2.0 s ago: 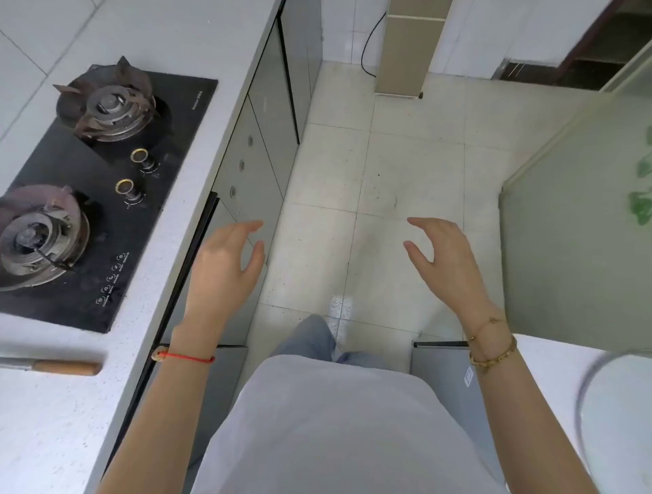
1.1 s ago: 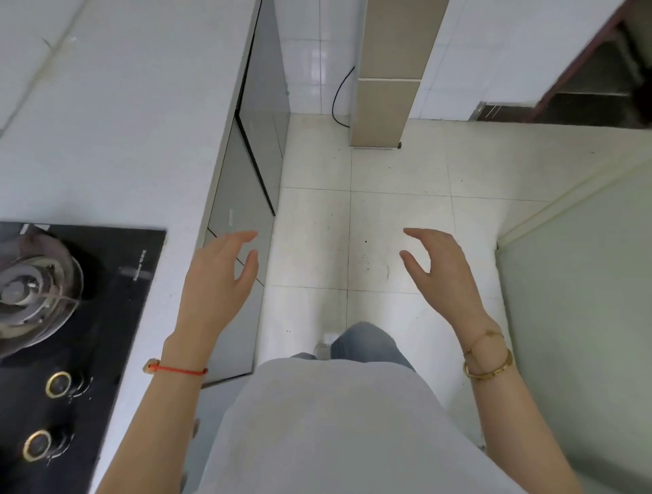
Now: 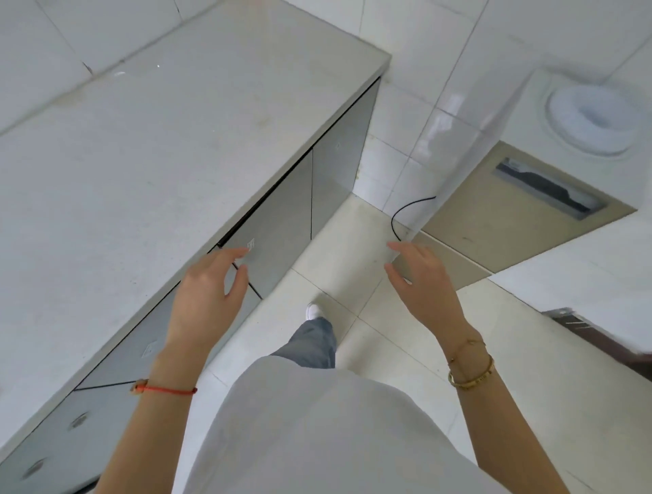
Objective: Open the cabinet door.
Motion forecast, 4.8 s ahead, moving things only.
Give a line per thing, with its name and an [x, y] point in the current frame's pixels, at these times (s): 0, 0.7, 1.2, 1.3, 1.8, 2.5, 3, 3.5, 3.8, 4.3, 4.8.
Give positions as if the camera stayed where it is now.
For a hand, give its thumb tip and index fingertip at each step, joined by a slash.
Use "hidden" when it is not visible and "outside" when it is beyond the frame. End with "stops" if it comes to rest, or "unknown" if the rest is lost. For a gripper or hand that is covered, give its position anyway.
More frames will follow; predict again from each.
grey cabinet door with black trim (left-hinged): [155, 334] [155, 334] [155, 334] [155, 334] [155, 334] [155, 334] [197, 303] [204, 306] [212, 311] [230, 331] [247, 351]
left hand: [240, 270]/[244, 253] [244, 183]/[241, 171] [273, 227]/[262, 217] [272, 234]/[259, 225] [260, 283]/[248, 277] [243, 298]/[233, 293] [205, 265]/[193, 262] [205, 267]/[201, 263] [222, 281]/[218, 276] [256, 298]/[236, 301] [268, 340]/[250, 348]
right hand: [389, 266]/[389, 247] [343, 137]/[335, 124] [328, 153]/[313, 145] [323, 158]/[309, 151] [294, 214]/[282, 208] [269, 262]/[258, 255] [249, 259]/[236, 249] [246, 267]/[232, 255] [250, 278]/[237, 267] [273, 308]/[256, 296] [282, 340]/[266, 335]

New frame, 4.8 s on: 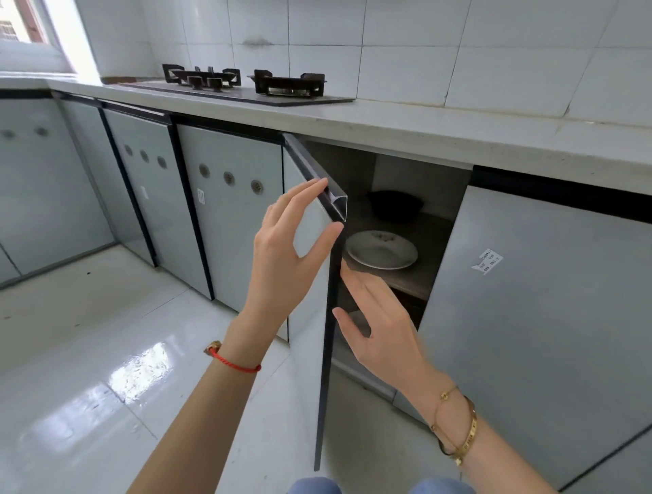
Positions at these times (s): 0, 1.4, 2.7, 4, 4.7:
grey cabinet door with black trim (left-hinged): [309, 306] [219, 257] [219, 265] stops
grey cabinet door with black trim (right-hinged): [520, 326] [520, 326] [520, 326] [551, 388] outside
left hand: [337, 223]/[322, 182] [83, 195]/[64, 162] [407, 224]/[407, 199] [496, 324]/[506, 299] outside
right hand: [334, 309]/[341, 267] [117, 280]/[113, 225] [456, 218]/[471, 187] [537, 300]/[575, 247] outside

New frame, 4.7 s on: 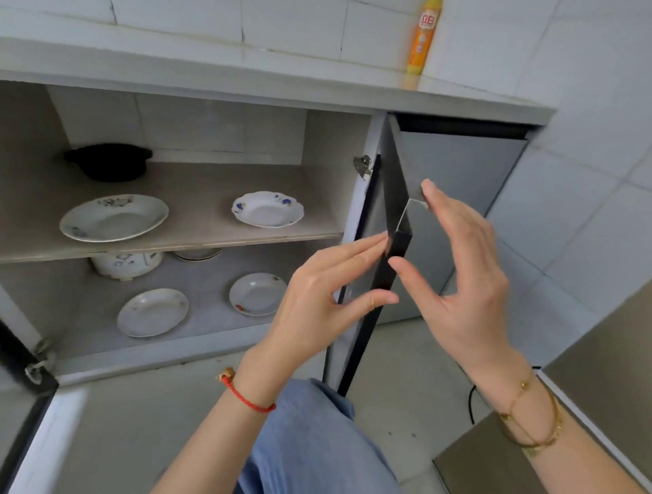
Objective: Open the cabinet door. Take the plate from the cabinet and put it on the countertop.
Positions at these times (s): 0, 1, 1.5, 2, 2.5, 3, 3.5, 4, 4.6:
grey cabinet door with black trim (right-hinged): [379, 260] [435, 266] [434, 277] [405, 251] stops
scalloped white plate with blue flowers: [268, 210] [268, 210] [268, 210] [268, 210] [268, 210] [268, 210] [270, 206] [263, 213] [250, 204]
left hand: [395, 292]/[387, 235] [515, 322]/[533, 264] [468, 283]/[475, 238] [270, 237]/[272, 203] [206, 218]/[201, 200] [236, 204]/[230, 200] [238, 208]/[232, 216] [229, 217]/[227, 225] [199, 222]/[201, 224]
right hand: [397, 251]/[433, 193] [583, 255]/[631, 215] [569, 245]/[605, 202] [380, 224]/[388, 190] [310, 214]/[315, 200] [299, 207]/[307, 205] [298, 208]/[301, 213] [295, 215]/[295, 211] [297, 214]/[295, 206]

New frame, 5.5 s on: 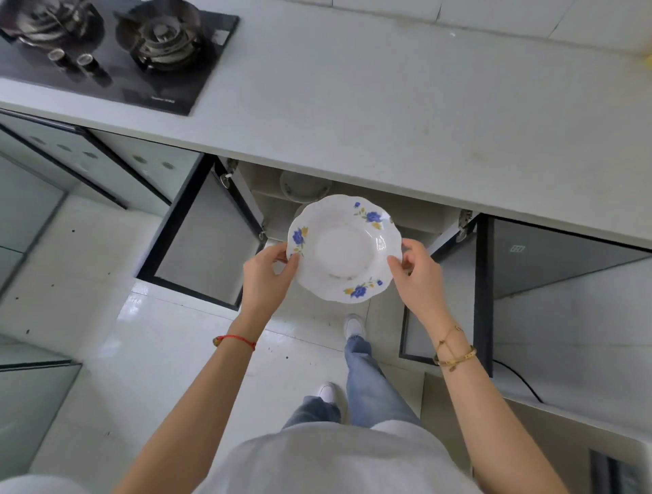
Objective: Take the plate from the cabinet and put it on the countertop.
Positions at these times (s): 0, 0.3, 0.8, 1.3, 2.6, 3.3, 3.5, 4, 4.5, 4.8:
scalloped white plate with blue flowers: [343, 249] [353, 196] [338, 113] [309, 43] [316, 18] stops
left hand: [295, 255]/[298, 252] [305, 203]/[307, 198] [294, 118]/[298, 118] [273, 43]/[277, 46] [288, 15]/[291, 19] [286, 12]/[286, 16] [279, 9]/[277, 6] outside [254, 52]/[256, 39] [269, 121]/[270, 103]
right hand: [391, 257]/[396, 243] [402, 202]/[404, 189] [382, 117]/[383, 110] [345, 50]/[349, 47] [342, 22]/[347, 21] [342, 19]/[350, 16] [345, 12]/[352, 8] [352, 12]/[358, 3] [368, 72]/[374, 58] [391, 135]/[393, 118]

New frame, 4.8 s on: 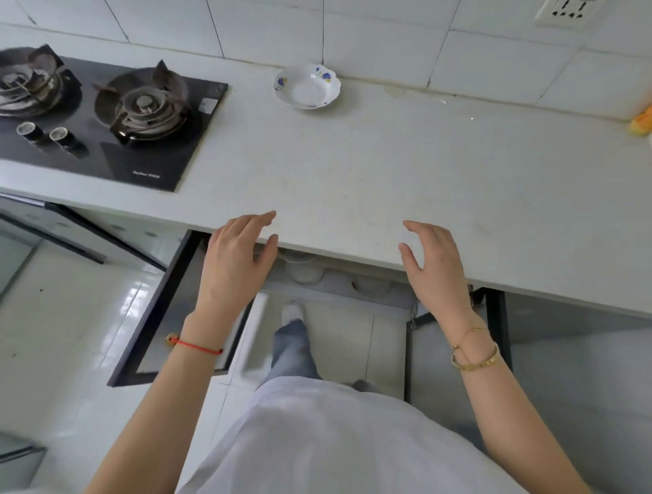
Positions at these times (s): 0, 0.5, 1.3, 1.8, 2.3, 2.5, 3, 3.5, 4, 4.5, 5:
round white plate with pink flowers: [295, 256] [295, 256] [295, 256] [295, 256] [295, 256] [295, 256] [294, 250] [291, 260] [282, 285] [252, 334] [235, 367]
left hand: [271, 238]/[272, 217] [239, 381]/[241, 353] [203, 343]/[204, 326] [254, 281]/[253, 273] [266, 251]/[262, 241] [271, 247]/[264, 237] [274, 245]/[273, 243] [271, 258]/[272, 256] [261, 292]/[261, 287] [222, 349]/[222, 342] [186, 380]/[189, 366]
right hand: [406, 245]/[406, 224] [401, 361]/[402, 332] [332, 333]/[336, 316] [321, 282]/[325, 272] [318, 252]/[323, 246] [317, 247]/[323, 242] [317, 246]/[321, 244] [317, 257]/[319, 261] [310, 284]/[311, 283] [293, 335]/[292, 332] [295, 370]/[296, 366]

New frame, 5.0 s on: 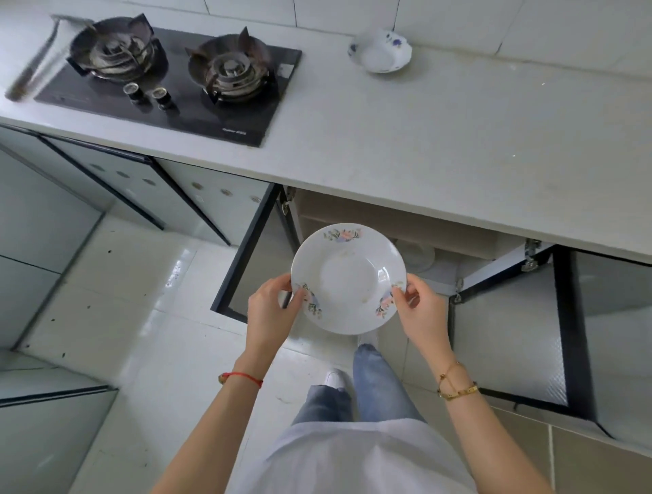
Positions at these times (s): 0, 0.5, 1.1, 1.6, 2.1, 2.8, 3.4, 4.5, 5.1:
round white plate with pink flowers: [348, 278] [403, 223] [472, 110] [462, 75] [456, 67] stops
left hand: [303, 289]/[303, 279] [356, 225]/[360, 215] [434, 113]/[437, 107] [432, 75]/[431, 73] [430, 68]/[428, 70] [429, 58]/[421, 55] [428, 69]/[427, 55] [298, 278]/[301, 256] [307, 322]/[306, 300]
right hand: [395, 289]/[393, 288] [448, 237]/[447, 232] [513, 122]/[517, 126] [496, 81]/[500, 87] [488, 69]/[487, 71] [495, 64]/[498, 65] [521, 73]/[523, 62] [443, 291]/[446, 273] [457, 328]/[457, 310]

